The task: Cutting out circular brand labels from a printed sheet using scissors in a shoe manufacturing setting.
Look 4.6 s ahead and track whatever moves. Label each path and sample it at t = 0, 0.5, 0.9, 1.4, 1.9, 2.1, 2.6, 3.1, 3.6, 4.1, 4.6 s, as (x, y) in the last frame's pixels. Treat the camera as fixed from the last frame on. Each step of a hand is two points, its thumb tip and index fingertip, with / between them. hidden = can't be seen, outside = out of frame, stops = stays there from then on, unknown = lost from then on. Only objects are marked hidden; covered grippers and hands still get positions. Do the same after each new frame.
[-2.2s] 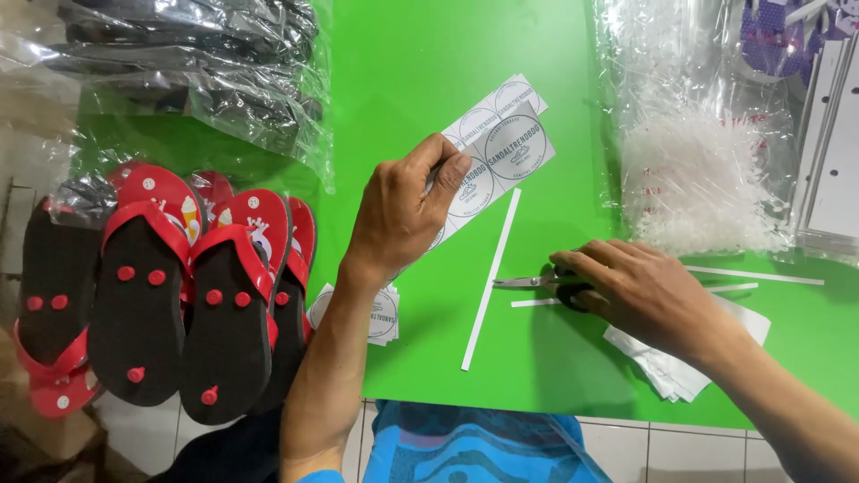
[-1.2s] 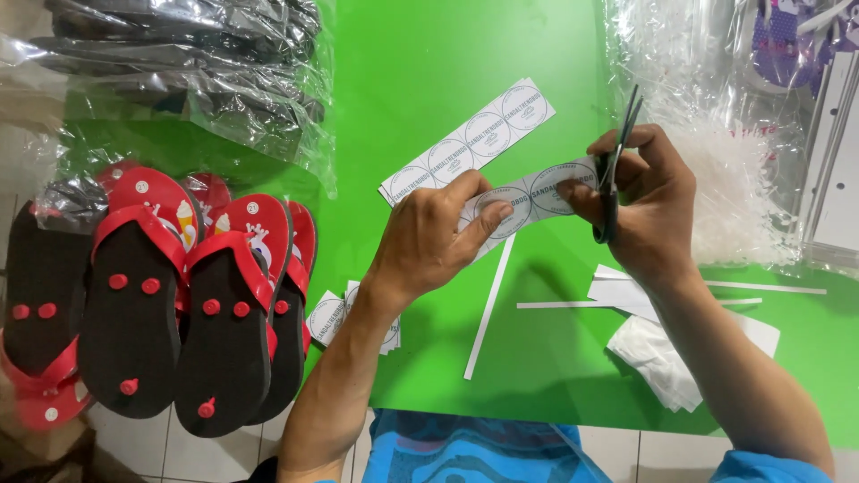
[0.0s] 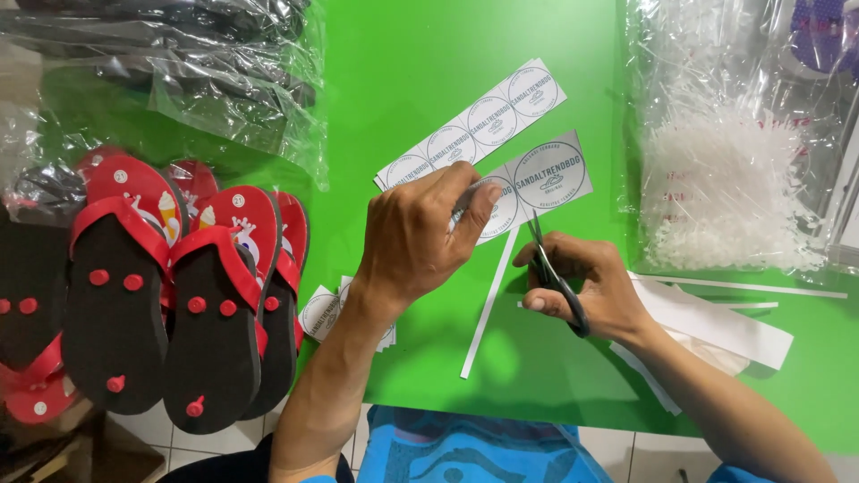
printed label strip: (494, 199) (496, 206) (496, 211) (497, 212) (495, 211) (495, 212) (493, 211) (497, 216) (498, 219) stops
left hand: (492, 190)/(472, 202) (513, 206)/(482, 204) (516, 208)/(484, 209) (512, 210)/(483, 210) (510, 209)/(482, 209) (511, 207)/(482, 208) (509, 207)/(483, 208) (514, 208)/(486, 212) (509, 200)/(488, 216) (510, 200)/(488, 217) (516, 206)/(494, 219)
right hand: (521, 301)/(517, 260) (522, 297)/(521, 263) (519, 298)/(520, 262) (520, 295)/(523, 263) (520, 292)/(527, 267) (518, 290)/(526, 268) (516, 283)/(526, 268) stops

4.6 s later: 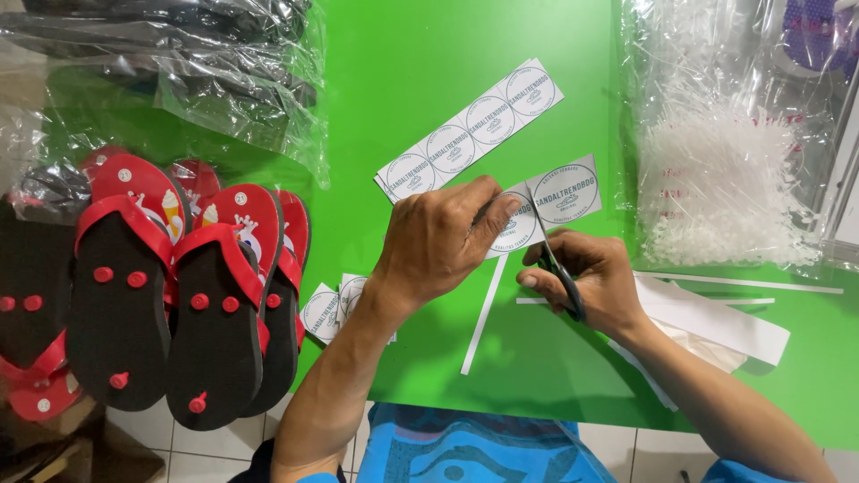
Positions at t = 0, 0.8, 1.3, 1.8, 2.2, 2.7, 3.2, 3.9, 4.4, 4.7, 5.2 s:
black-handled scissors: (550, 256) (553, 255) (554, 255) (553, 253) (551, 250) (568, 241) (611, 215) (543, 273) (548, 265) stops
printed label strip: (502, 219) (509, 223) (510, 225) (510, 225) (509, 224) (507, 228) (509, 220) (491, 182) (515, 198) stops
left hand: (515, 200)/(494, 214) (519, 201)/(497, 220) (521, 204)/(499, 220) (522, 204)/(499, 220) (518, 204)/(498, 220) (519, 209)/(495, 215) (515, 215)/(490, 210) (478, 166)/(471, 182) (506, 189)/(490, 198) stops
right hand: (520, 277)/(527, 263) (522, 276)/(530, 262) (522, 277)/(532, 262) (522, 273)/(534, 262) (522, 269)/(531, 261) (522, 260)/(525, 236) (555, 222)/(574, 195) (512, 304)/(513, 261) (522, 292)/(524, 266) (524, 292)/(521, 261) (523, 292)/(518, 261)

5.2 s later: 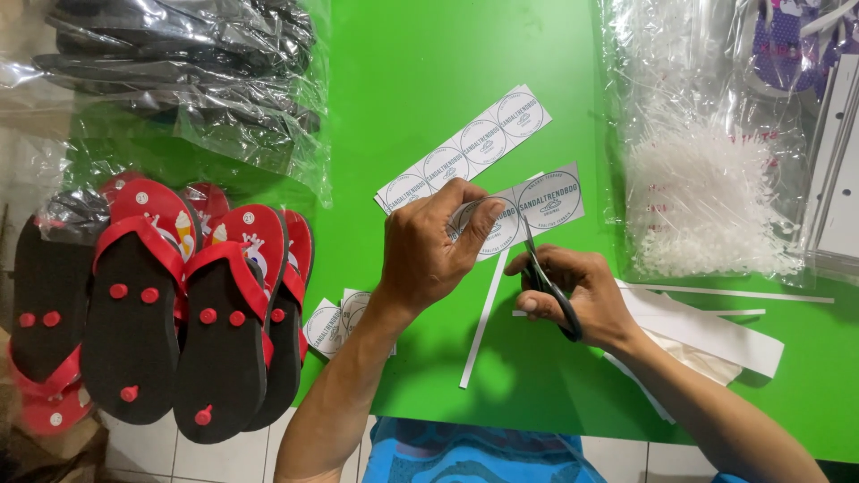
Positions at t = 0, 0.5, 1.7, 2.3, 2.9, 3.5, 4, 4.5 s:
printed label strip: (506, 215) (508, 213) (508, 214) (511, 217) (515, 222) (514, 225) (508, 231) (510, 231)
left hand: (496, 207)/(485, 216) (496, 205)/(484, 217) (496, 208)/(487, 217) (502, 209)/(490, 220) (506, 213)/(493, 224) (512, 214)/(498, 226) stops
right hand: (515, 303)/(510, 274) (518, 298)/(519, 277) (511, 294)/(517, 278) (512, 292)/(519, 278) (512, 289)/(520, 276) (514, 288)/(521, 274) (517, 285)/(523, 273) (518, 282)/(523, 271)

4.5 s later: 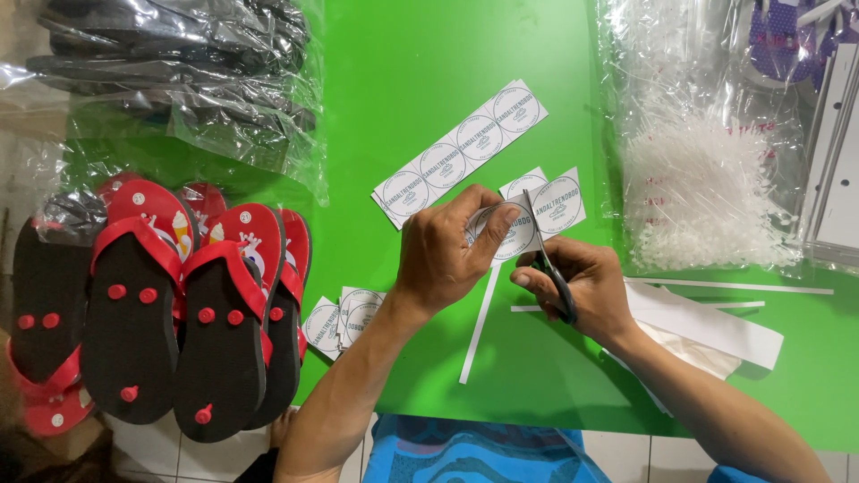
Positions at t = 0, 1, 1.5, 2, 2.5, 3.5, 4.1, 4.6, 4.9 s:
black-handled scissors: (545, 259) (617, 218) (539, 264) (542, 266) (542, 265) stops
printed label strip: (506, 227) (523, 213) (496, 175) (518, 194) stops
left hand: (512, 209)/(497, 221) (505, 212)/(499, 206) (475, 183)/(468, 186) (495, 201)/(487, 200) (498, 202)/(489, 201) (498, 203)/(492, 201) (497, 202)/(491, 200) (502, 207)/(496, 203) (497, 203)/(489, 205)
right hand: (516, 278)/(521, 266) (563, 223)/(585, 198) (510, 294)/(513, 262) (516, 292)/(516, 264) (517, 290)/(517, 264) (521, 285)/(522, 265) (513, 283)/(518, 267) stops

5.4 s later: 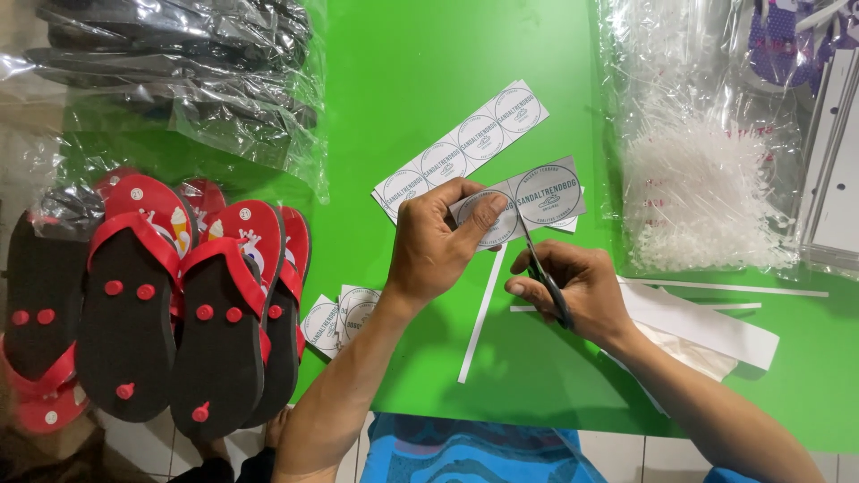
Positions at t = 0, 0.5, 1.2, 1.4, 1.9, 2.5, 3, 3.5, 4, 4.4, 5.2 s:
black-handled scissors: (537, 264) (536, 263) (538, 262) (539, 262) (537, 261) (537, 261) (536, 259) (535, 259) (556, 251) (626, 210) (580, 226)
printed label strip: (518, 203) (516, 204) (517, 208) (520, 212) (497, 224) (497, 228) (497, 228) (497, 230) (491, 227) (549, 236) (557, 242)
square cut label: hidden hidden hidden hidden (545, 202) (544, 203) (541, 205) (518, 193) (496, 182) (500, 180) (508, 177)
left hand: (501, 199)/(499, 211) (503, 199)/(499, 217) (505, 204)/(501, 224) (507, 209)/(503, 225) (505, 201)/(506, 213) (507, 204)/(508, 215) (508, 203)/(507, 217) (510, 203)/(511, 217) (500, 199)/(501, 208) (546, 206)/(542, 192) (488, 194)/(495, 175)
right hand: (507, 288)/(514, 270) (507, 284)/(514, 270) (506, 282)/(514, 267) (507, 280)/(515, 265) (505, 282)/(513, 268) (506, 282)/(516, 270) (505, 283)/(513, 269) (505, 281)/(513, 269) (520, 263)/(528, 248) (585, 209)/(591, 200) (554, 232)/(570, 203)

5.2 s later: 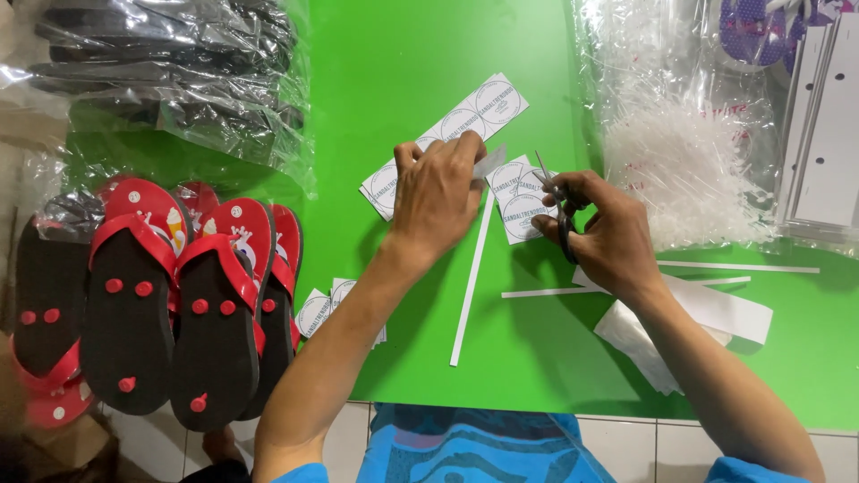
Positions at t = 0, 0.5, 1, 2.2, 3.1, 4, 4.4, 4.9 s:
black-handled scissors: (560, 208) (616, 181) (598, 188) (598, 194) (521, 262) stops
printed label strip: (446, 138) (446, 138) (452, 139) (494, 203) (470, 197) stops
square cut label: (489, 165) (524, 204) (524, 204) hidden hidden hidden hidden hidden
left hand: (472, 183)/(476, 164) (537, 232)/(508, 172) (461, 158)/(442, 127) (485, 200)/(482, 206) (466, 188)/(460, 205) stops
right hand: (535, 216)/(550, 187) (567, 179)/(597, 158) (554, 192)/(578, 169) (548, 209)/(570, 179) (495, 293)/(499, 262) (498, 288)/(501, 262) stops

